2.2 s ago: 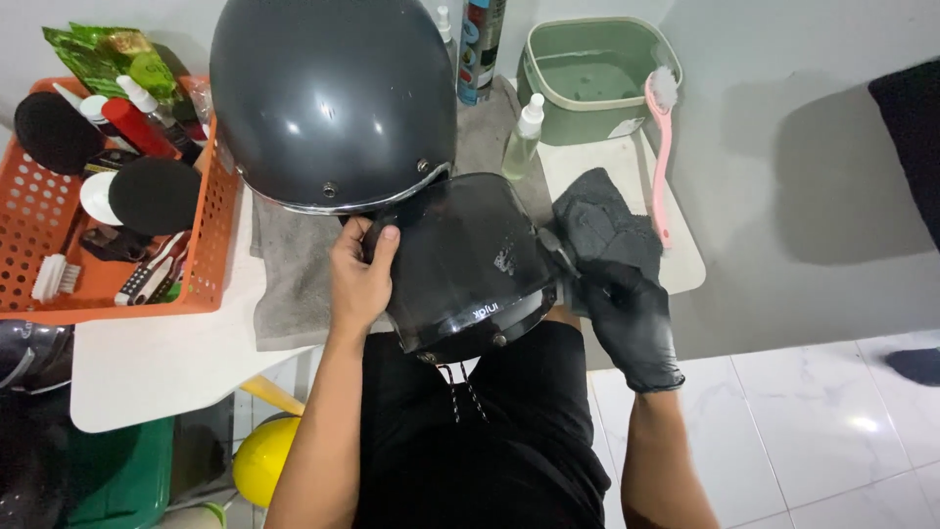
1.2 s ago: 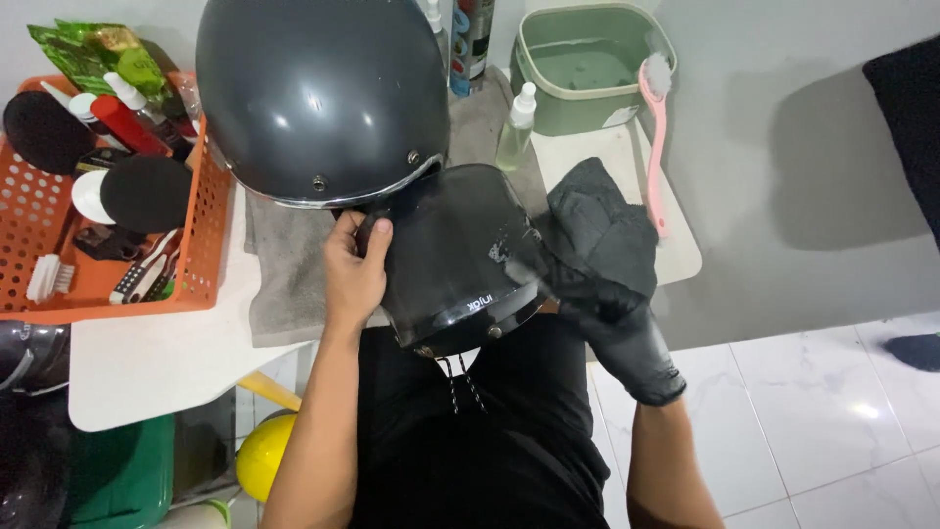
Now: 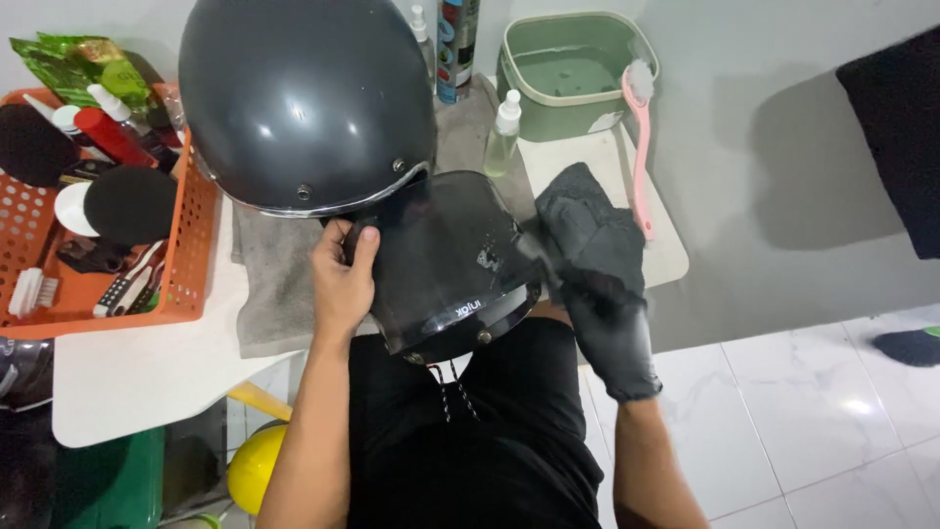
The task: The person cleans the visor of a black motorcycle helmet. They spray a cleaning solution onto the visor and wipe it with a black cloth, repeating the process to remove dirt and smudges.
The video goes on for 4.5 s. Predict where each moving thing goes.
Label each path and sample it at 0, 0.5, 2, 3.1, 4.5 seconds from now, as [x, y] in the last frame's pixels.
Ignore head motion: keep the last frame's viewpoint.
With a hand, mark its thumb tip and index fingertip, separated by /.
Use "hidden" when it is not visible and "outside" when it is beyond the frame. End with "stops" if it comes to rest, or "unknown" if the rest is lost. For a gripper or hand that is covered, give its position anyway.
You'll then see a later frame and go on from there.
small clear toothbrush: [543, 260] [516, 261] [515, 204] [513, 207] [541, 251]
right hand: [564, 292]/[564, 275] [549, 259]/[554, 242] [520, 213]/[532, 192] [519, 213]/[519, 198] [566, 282]/[560, 271]

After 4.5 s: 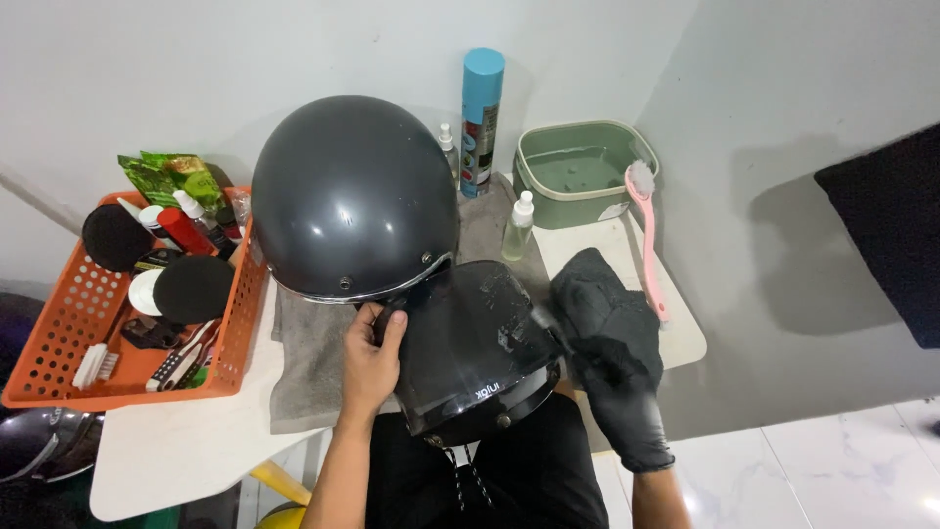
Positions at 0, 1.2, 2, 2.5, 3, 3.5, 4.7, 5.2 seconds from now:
small clear toothbrush: [557, 332] [551, 341] [558, 348] [549, 365] [534, 368] [533, 306] [476, 323] [520, 315]
right hand: [582, 364]/[576, 352] [564, 378]/[562, 366] [583, 372]/[585, 353] [567, 397]/[566, 386] [565, 386]/[562, 389] [540, 310]/[556, 296] [506, 318]/[514, 316] [516, 350]/[523, 342]

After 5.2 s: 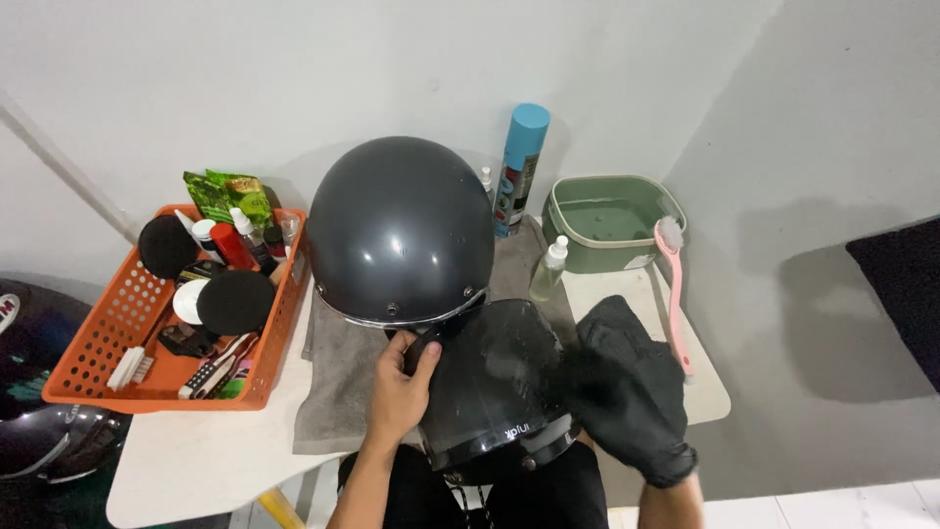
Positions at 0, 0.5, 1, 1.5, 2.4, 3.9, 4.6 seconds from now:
small clear toothbrush: [552, 354] [577, 383] [587, 408] [589, 375] [543, 325] [590, 402] [595, 399]
right hand: [548, 389]/[553, 382] [582, 426]/[578, 413] [611, 436]/[609, 423] [610, 400]/[605, 387] [551, 355]/[545, 357] [602, 394]/[607, 382] [618, 430]/[611, 409]

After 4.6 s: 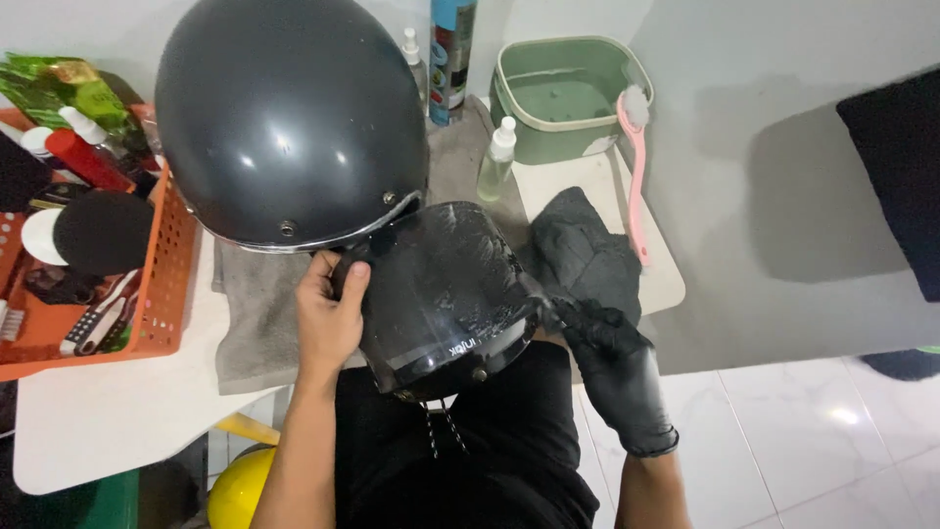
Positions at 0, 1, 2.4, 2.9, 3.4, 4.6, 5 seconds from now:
small clear toothbrush: [546, 306] [529, 284] [524, 277] [508, 296] [526, 276] [516, 273] [514, 270]
right hand: [570, 335]/[562, 314] [556, 301]/[550, 290] [546, 287]/[542, 283] [529, 301]/[531, 287] [551, 295]/[551, 278] [542, 289]/[542, 272] [540, 288]/[544, 269]

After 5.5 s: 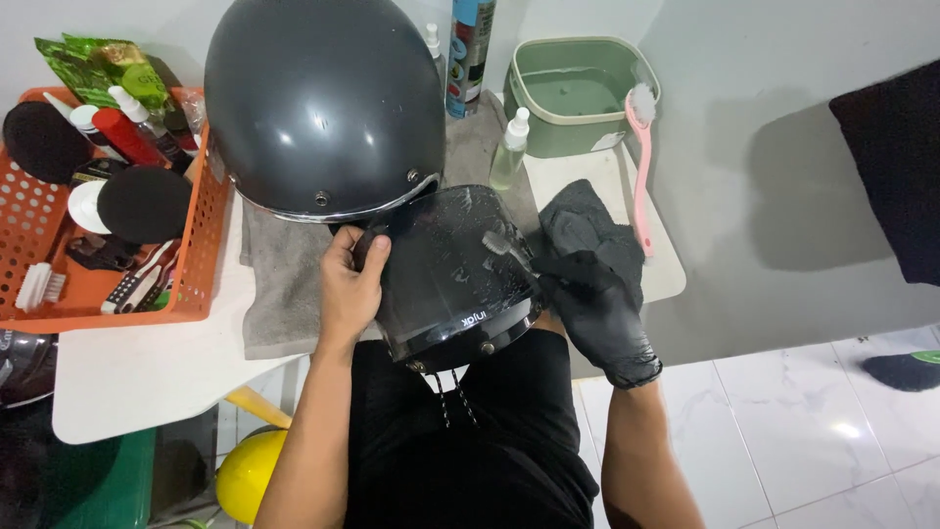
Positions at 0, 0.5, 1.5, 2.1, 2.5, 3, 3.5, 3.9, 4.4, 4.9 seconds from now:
small clear toothbrush: [519, 257] [512, 264] [528, 217] [530, 227] [512, 231] [491, 223] [582, 125] [569, 143] stops
small clear spray bottle with yellowish liquid: [510, 151] [510, 151] [510, 151] [510, 151] [510, 151] [510, 151] [510, 151] [510, 151] [511, 147] [563, 213]
right hand: [540, 276]/[546, 256] [543, 261]/[563, 244] [528, 227]/[530, 212] [534, 227]/[543, 219] [535, 245]/[547, 225] [502, 225]/[513, 218] [582, 156]/[588, 134] [566, 188]/[579, 162] [494, 151]/[515, 112] [543, 228]/[557, 166]

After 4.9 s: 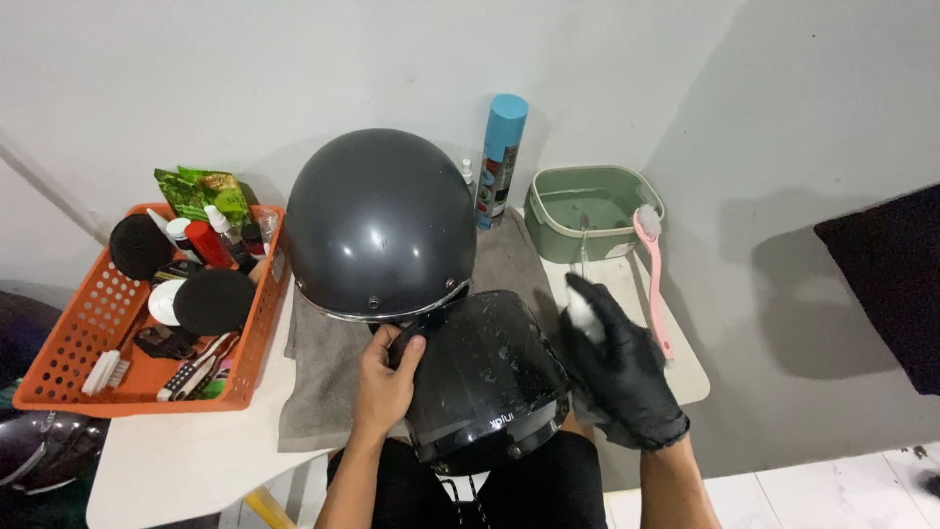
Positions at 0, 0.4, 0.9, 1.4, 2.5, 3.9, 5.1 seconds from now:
small clear toothbrush: [585, 253] [585, 253] hidden hidden [557, 363] [527, 318] [575, 392]
small clear spray bottle with yellowish liquid: [583, 319] [556, 357] [545, 239] [513, 243] stops
right hand: [566, 331]/[575, 277] [533, 356]/[532, 319] [534, 239]/[537, 211] [554, 248]/[567, 212] [576, 393]/[576, 392] [536, 375]/[531, 367] [599, 423]/[591, 404]

